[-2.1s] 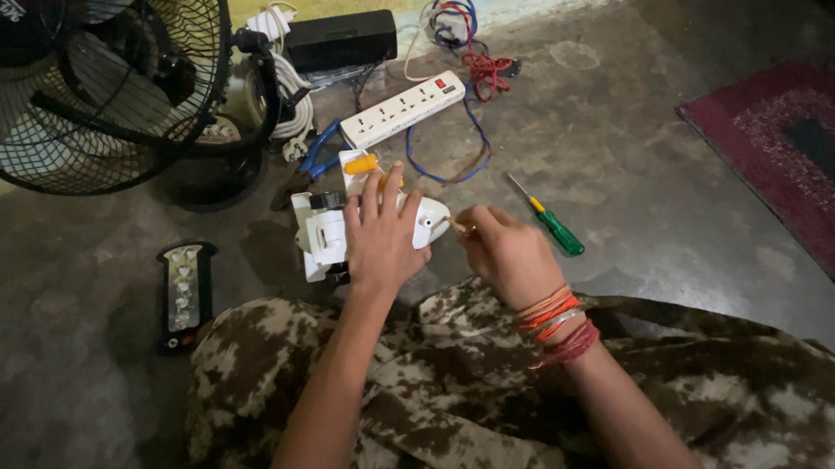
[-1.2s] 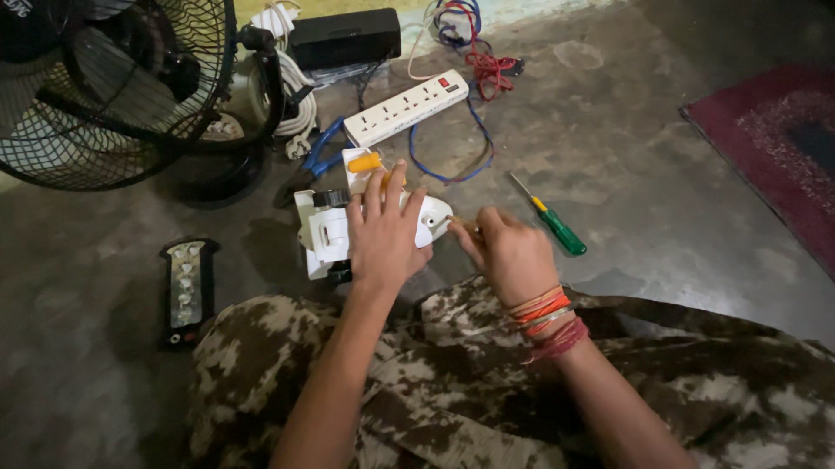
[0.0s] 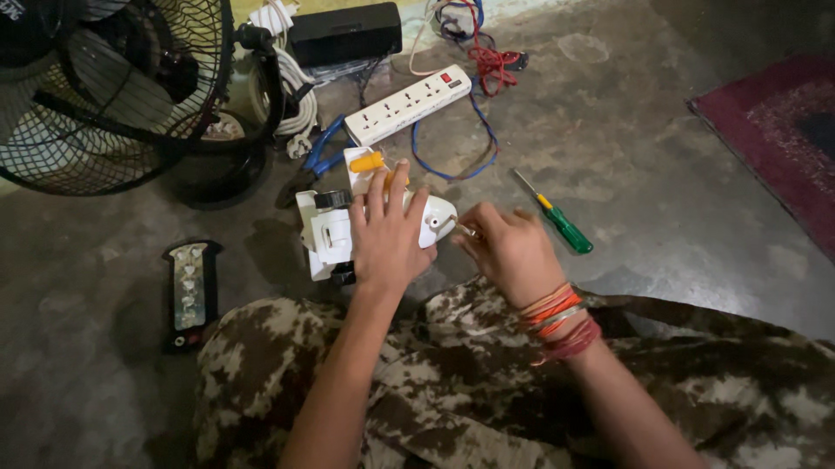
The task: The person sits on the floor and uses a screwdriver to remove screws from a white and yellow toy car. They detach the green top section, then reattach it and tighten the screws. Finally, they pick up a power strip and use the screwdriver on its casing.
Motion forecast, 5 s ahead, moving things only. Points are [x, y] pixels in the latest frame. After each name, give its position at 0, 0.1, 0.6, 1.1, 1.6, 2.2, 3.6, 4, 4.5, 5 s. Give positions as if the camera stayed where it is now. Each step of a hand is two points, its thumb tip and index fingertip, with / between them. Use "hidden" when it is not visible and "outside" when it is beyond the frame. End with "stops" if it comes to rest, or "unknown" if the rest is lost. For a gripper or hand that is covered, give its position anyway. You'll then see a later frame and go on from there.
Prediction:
green and white toy vehicle: [361, 223] [360, 222] [360, 224] [359, 226] [270, 183] [92, 288] [94, 328] [147, 323] stops
yellow-handled screwdriver: [467, 232] [464, 229] [465, 221] [515, 211] [482, 209] [145, 253] [106, 342] [261, 224] [491, 169] [459, 223]
white power strip: [408, 106] [408, 106] [408, 106] [408, 106] [408, 106] [408, 106] [408, 106] [408, 106] [408, 106] [317, 148]
left hand: [427, 249]/[420, 188] [426, 250]/[420, 189] [427, 250]/[421, 188] [425, 249]/[422, 190] [254, 174]/[232, 142] outside/[29, 263] [75, 316]/[37, 315] [235, 168]/[207, 172] [393, 152]/[359, 158] [344, 166]/[303, 143]
right hand: [453, 238]/[466, 221] [467, 250]/[458, 223] [471, 242]/[477, 225] [527, 197]/[528, 208] [509, 204]/[495, 203] [190, 277]/[173, 265] [117, 347]/[115, 334] [279, 235]/[268, 220] [510, 174]/[496, 170] [490, 236]/[474, 221]

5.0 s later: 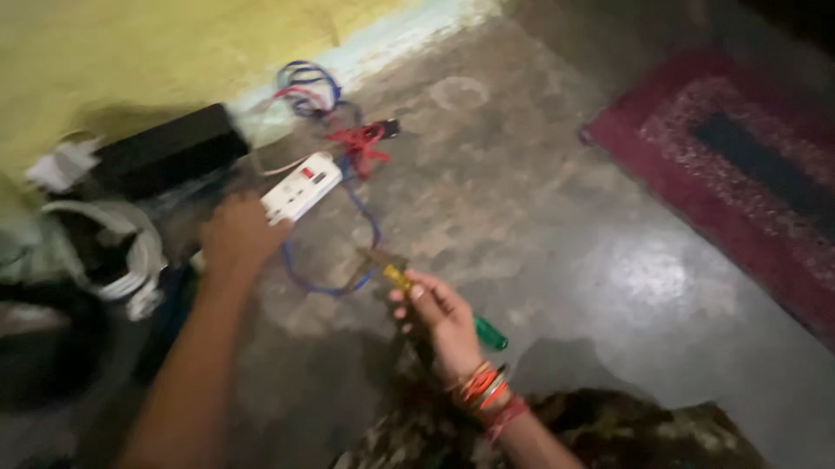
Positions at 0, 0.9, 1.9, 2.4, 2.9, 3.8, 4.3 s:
yellow-handled screwdriver: [397, 276] [494, 226] [489, 234] [462, 218] [456, 220] [497, 268] [497, 268]
green-handled screwdriver: [485, 331] [485, 331] [485, 331] [485, 331] [485, 331] [519, 239] [482, 226]
white power strip: [277, 206] [392, 269] [407, 293] [389, 278] [390, 275] [369, 300] [357, 294]
left hand: [294, 224]/[257, 204] [404, 248]/[399, 259] [412, 288]/[396, 256] [439, 271]/[423, 223] [437, 266]/[429, 226] [414, 300]/[396, 251] [406, 293]/[387, 255]
right hand: [420, 289]/[408, 275] [512, 238]/[505, 226] [501, 229]/[499, 228] [472, 210]/[477, 214] [459, 216]/[467, 215] [521, 242]/[531, 221] [493, 215]/[503, 216]

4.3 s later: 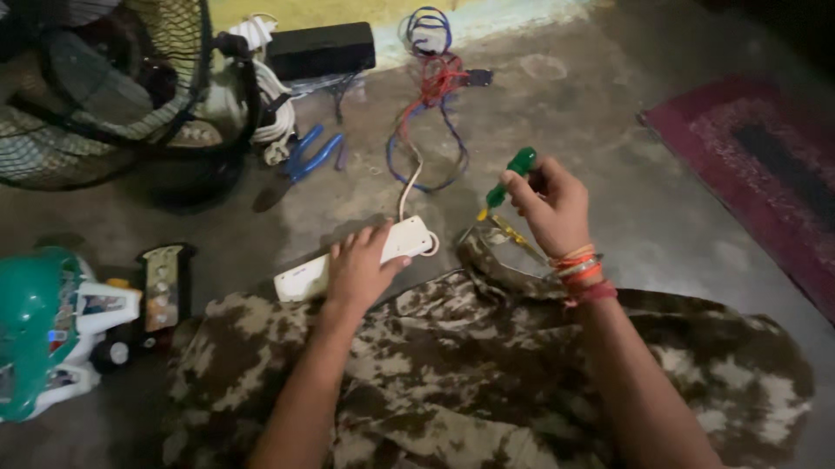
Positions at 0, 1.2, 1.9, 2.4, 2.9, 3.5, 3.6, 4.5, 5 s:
green-handled screwdriver: [501, 190] [446, 209] [436, 201] [431, 196] [420, 203] [423, 201] [421, 204] [426, 202] [436, 213]
right hand: [508, 180]/[516, 182] [450, 200]/[468, 193] [426, 207]/[449, 192] [420, 206]/[437, 169] [425, 203]/[419, 164] [422, 199]/[430, 166] [422, 197]/[428, 167] [425, 198]/[446, 190] [444, 213]/[441, 180]

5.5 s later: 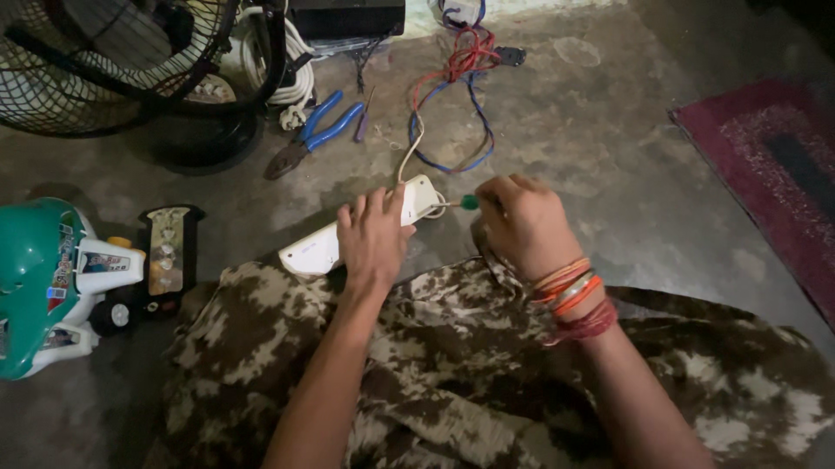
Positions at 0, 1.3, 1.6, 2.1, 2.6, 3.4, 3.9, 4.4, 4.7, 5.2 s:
yellow-handled screwdriver: hidden hidden [518, 206] [518, 206] [518, 206] hidden hidden hidden [537, 223] [543, 159]
green-handled screwdriver: [472, 202] [472, 215] [476, 222] [476, 221] [476, 220] [500, 206] [502, 196] [518, 175] stops
right hand: [483, 203]/[487, 194] [476, 221]/[475, 211] [476, 218]/[491, 222] [478, 219]/[487, 221] [472, 219]/[482, 208] [494, 217]/[496, 200] [512, 201]/[516, 186] [537, 224]/[552, 209] [544, 235]/[556, 232] [521, 187]/[518, 174]

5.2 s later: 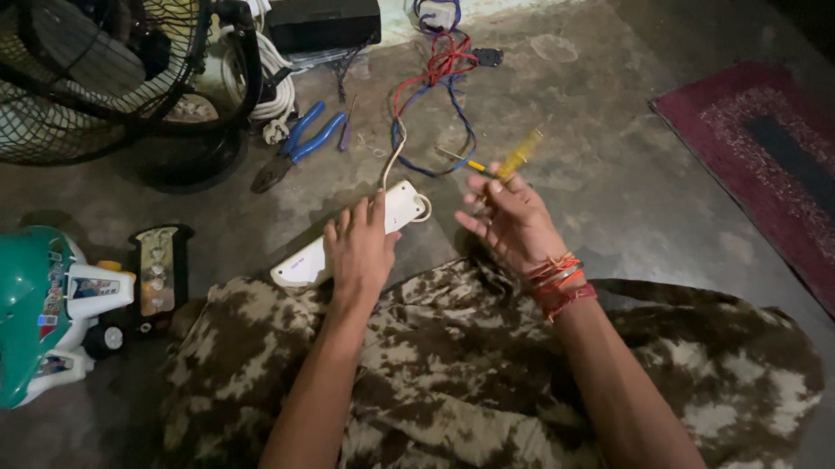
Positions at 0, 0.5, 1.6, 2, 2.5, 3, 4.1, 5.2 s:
yellow-handled screwdriver: [517, 159] [486, 189] [495, 193] [494, 195] [481, 203] [445, 244] stops
green-handled screwdriver: [485, 171] [485, 171] [485, 171] [485, 171] [485, 171] [487, 170] [464, 233] [446, 249]
right hand: [498, 187]/[495, 175] [489, 196]/[475, 205] [486, 209]/[483, 201] [484, 211]/[484, 205] [479, 213]/[481, 207] [503, 184]/[508, 161] [481, 247]/[486, 225] [471, 277]/[446, 241]

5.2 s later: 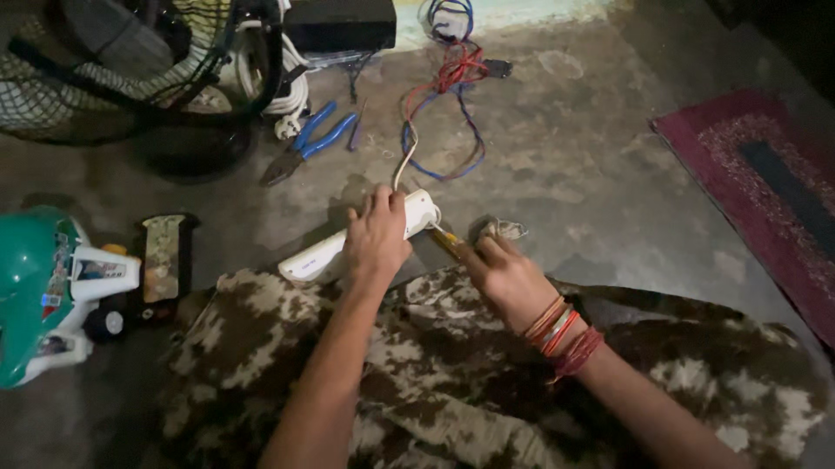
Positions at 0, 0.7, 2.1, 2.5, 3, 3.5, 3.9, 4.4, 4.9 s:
green-handled screwdriver: [463, 246] [461, 247] [457, 243] [458, 243] [463, 238] [502, 238] [478, 241] [471, 238] [450, 232]
right hand: [478, 276]/[456, 240] [475, 277]/[465, 249] [471, 260]/[470, 241] [466, 260]/[468, 235] [483, 258]/[471, 231] [508, 250]/[501, 232] [471, 252]/[472, 226] [468, 247]/[466, 234] [462, 255]/[455, 241]

